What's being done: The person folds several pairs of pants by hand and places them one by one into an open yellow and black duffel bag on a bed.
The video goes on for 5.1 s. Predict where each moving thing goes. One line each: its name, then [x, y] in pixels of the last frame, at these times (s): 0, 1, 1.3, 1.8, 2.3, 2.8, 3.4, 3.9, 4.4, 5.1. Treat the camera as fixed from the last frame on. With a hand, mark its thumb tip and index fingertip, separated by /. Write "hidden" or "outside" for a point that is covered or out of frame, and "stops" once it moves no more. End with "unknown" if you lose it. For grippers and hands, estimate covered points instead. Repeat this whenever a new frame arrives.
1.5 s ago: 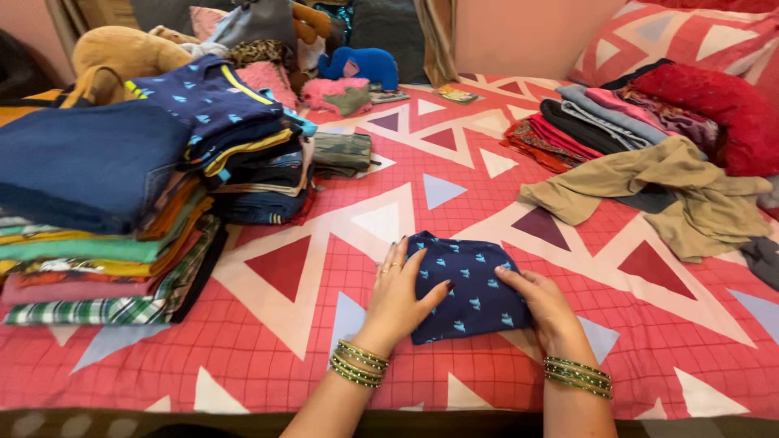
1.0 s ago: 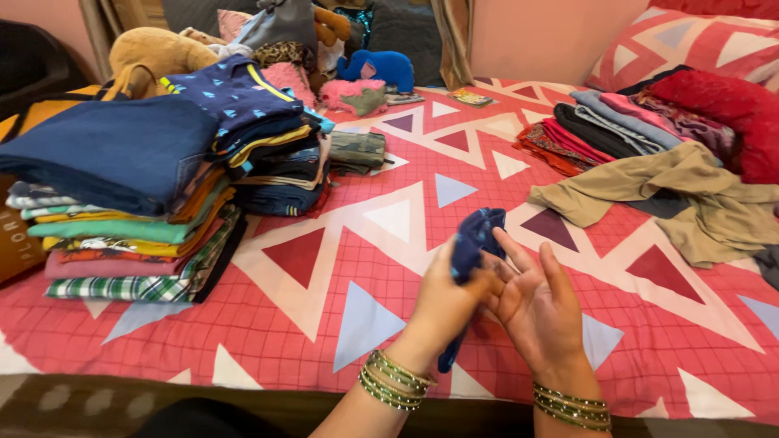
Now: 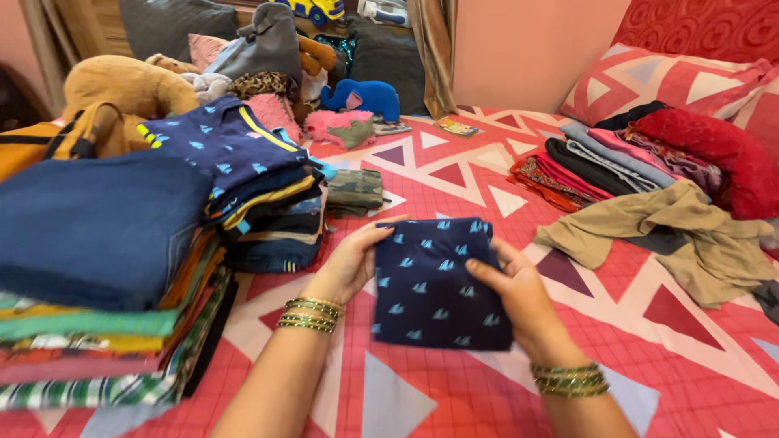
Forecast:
navy sailboat-print shorts: [439, 283] [359, 168] [367, 179] stops
khaki drawstring pants: [669, 227] [669, 227] [669, 227] [679, 219] [529, 252] [509, 257] [502, 281] [477, 299] [565, 278] [587, 290]
left hand: [387, 230]/[407, 222] [377, 244]/[386, 243] [373, 243]/[383, 243] [391, 237]/[403, 241] [355, 244]/[362, 232] [358, 249]/[369, 241] [413, 270]/[415, 271] [401, 249]/[399, 233] [559, 188]/[563, 181] [428, 175]/[430, 170]
right hand: [468, 265]/[464, 247] [398, 186]/[408, 190] [539, 229]/[544, 202] [502, 237]/[508, 236] [461, 264]/[451, 253] [570, 253]/[606, 255] [422, 311]/[404, 282] [482, 254]/[479, 250] [420, 340]/[404, 326] [549, 284]/[546, 278]

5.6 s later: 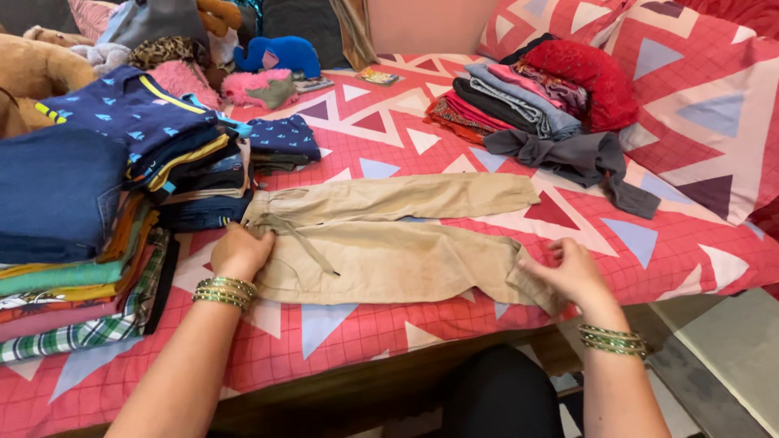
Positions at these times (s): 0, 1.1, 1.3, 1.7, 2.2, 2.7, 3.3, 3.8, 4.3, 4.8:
khaki drawstring pants: [396, 237] [396, 237] [396, 235] [395, 243] [393, 250] [393, 250] [393, 250] [397, 256] [392, 257] [408, 272]
left hand: [272, 236]/[240, 235] [257, 245]/[237, 236] [254, 252]/[236, 245] [246, 262]/[224, 256] [331, 252]/[342, 241] [365, 243]/[373, 235] [301, 217]/[304, 206] [292, 208]/[292, 199] [274, 200]/[274, 197] [270, 264]/[271, 248]
right hand: [526, 261]/[546, 258] [578, 220]/[589, 231] [576, 222]/[589, 240] [583, 230]/[595, 250] [513, 234]/[524, 224] [422, 300]/[425, 263] [501, 255]/[516, 225] [489, 188]/[486, 184] [498, 193]/[498, 181] [585, 268]/[588, 262]

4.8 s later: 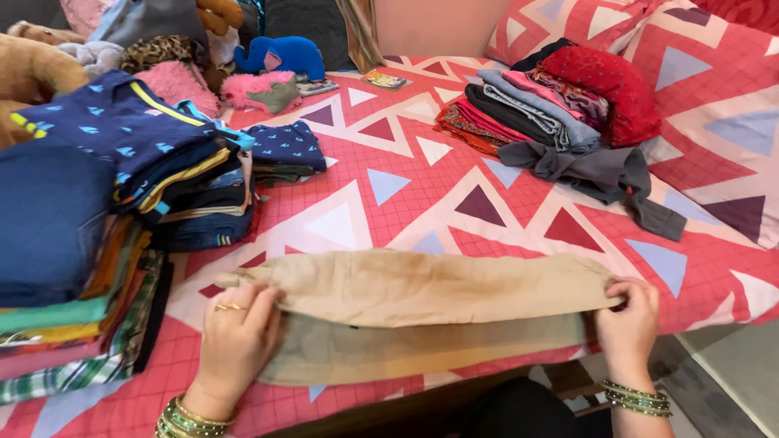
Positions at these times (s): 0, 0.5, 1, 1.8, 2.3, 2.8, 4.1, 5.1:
khaki drawstring pants: [420, 304] [420, 308] [406, 299] [378, 287] [379, 300] [380, 299] [381, 292] [306, 303]
left hand: [272, 301]/[273, 284] [274, 368]/[283, 347] [246, 270]/[225, 282] [222, 283]/[205, 269] [266, 367]/[278, 340] [232, 360]/[238, 349] [386, 290]/[358, 255] [251, 267]/[271, 261]
right hand: [606, 298]/[610, 293] [621, 310]/[613, 305] [578, 259]/[592, 272] [522, 245]/[540, 232] [457, 332]/[455, 317] [487, 321]/[481, 313] [552, 256]/[557, 265] [328, 310]/[332, 301]

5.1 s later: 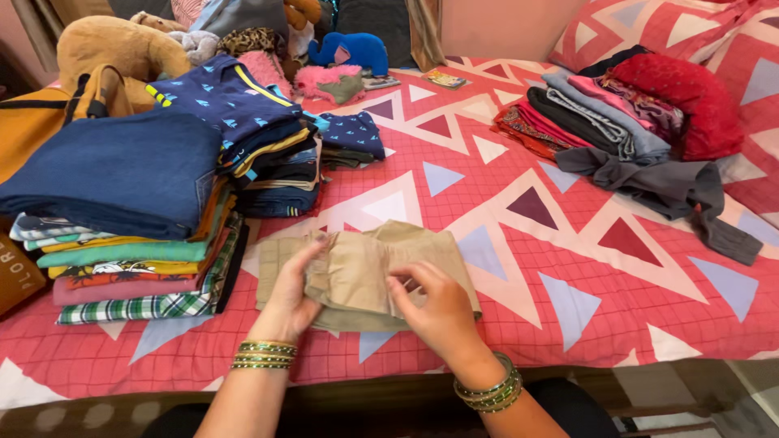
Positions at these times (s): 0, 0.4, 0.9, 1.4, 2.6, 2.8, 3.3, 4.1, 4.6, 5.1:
khaki drawstring pants: [368, 275] [358, 280] [358, 284] [358, 284] [423, 293] [420, 294] [418, 305] [418, 305] [423, 305] [415, 302]
left hand: [323, 238]/[338, 236] [293, 260]/[295, 240] [375, 284]/[362, 252] [335, 271]/[316, 242] [385, 292]/[393, 261] [344, 289]/[346, 261] [412, 289]/[400, 254] [410, 295]/[387, 257] [412, 346]/[379, 260] [374, 354]/[371, 256]
right hand: [390, 281]/[393, 275] [422, 285]/[429, 261] [373, 280]/[375, 257] [421, 269]/[445, 244] [410, 263]/[424, 226] [368, 287]/[394, 250] [415, 291]/[422, 261] [425, 287]/[458, 257] [474, 302]/[476, 289] [441, 297]/[430, 285]

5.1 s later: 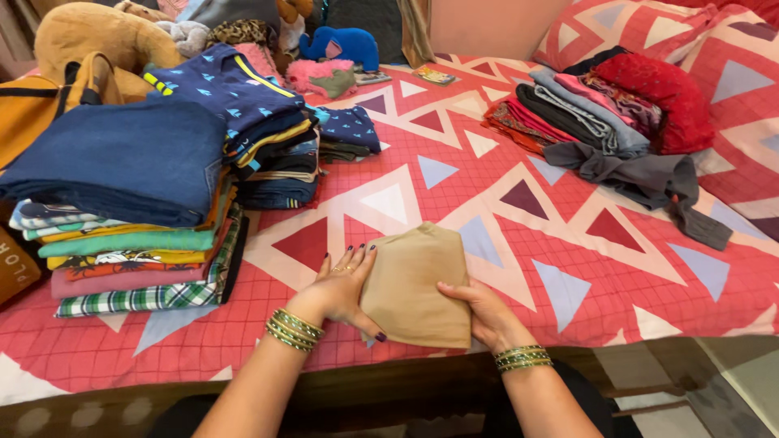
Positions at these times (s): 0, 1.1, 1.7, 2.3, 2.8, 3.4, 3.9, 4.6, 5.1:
khaki drawstring pants: [416, 287] [383, 93] [351, 117] stops
dark gray pants: [635, 179] [635, 179] [635, 179] [647, 178] [638, 185] [496, 211] [518, 205] [466, 171] [395, 225]
left hand: [374, 341]/[367, 245] [367, 201]/[369, 198] [355, 209]/[361, 207] [343, 205]/[347, 205] [339, 205]/[342, 206] [444, 243]/[428, 213] [497, 182]/[490, 180] [363, 111]/[367, 93] [281, 142]/[272, 134]
right hand: [440, 282]/[427, 271] [404, 98]/[405, 90] [379, 144]/[368, 148] [620, 192]/[641, 181] [577, 181]/[585, 168] [438, 218]/[439, 168] [564, 188]/[592, 141] [554, 199]/[602, 151] [464, 280]/[471, 230]

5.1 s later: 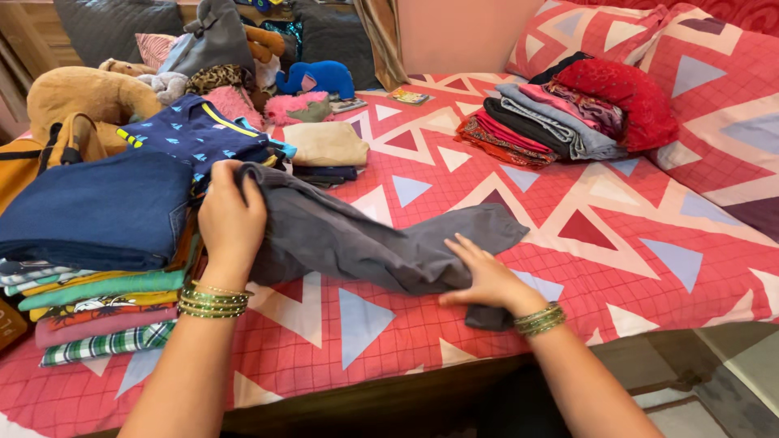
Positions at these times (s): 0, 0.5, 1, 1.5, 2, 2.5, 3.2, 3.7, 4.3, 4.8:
dark gray pants: [371, 243] [411, 204] [451, 241] [429, 247] [430, 195] [451, 190] [455, 213] [456, 233] [447, 243] [444, 202]
left hand: [252, 176]/[243, 169] [262, 170]/[251, 158] [284, 222]/[272, 223] [304, 237]/[283, 244] [282, 223]/[276, 228] [322, 188]/[313, 196] [338, 229]/[309, 210] [322, 260]/[302, 267] [290, 267]/[280, 253] [299, 222]/[302, 216]
right hand: [446, 292]/[450, 242] [567, 208]/[564, 191] [568, 227]/[575, 195] [563, 213]/[571, 211] [560, 187]/[568, 182] [602, 194]/[601, 176] [604, 221]/[618, 222] [599, 265]/[613, 280] [630, 263]/[635, 261] [644, 250]/[635, 229]

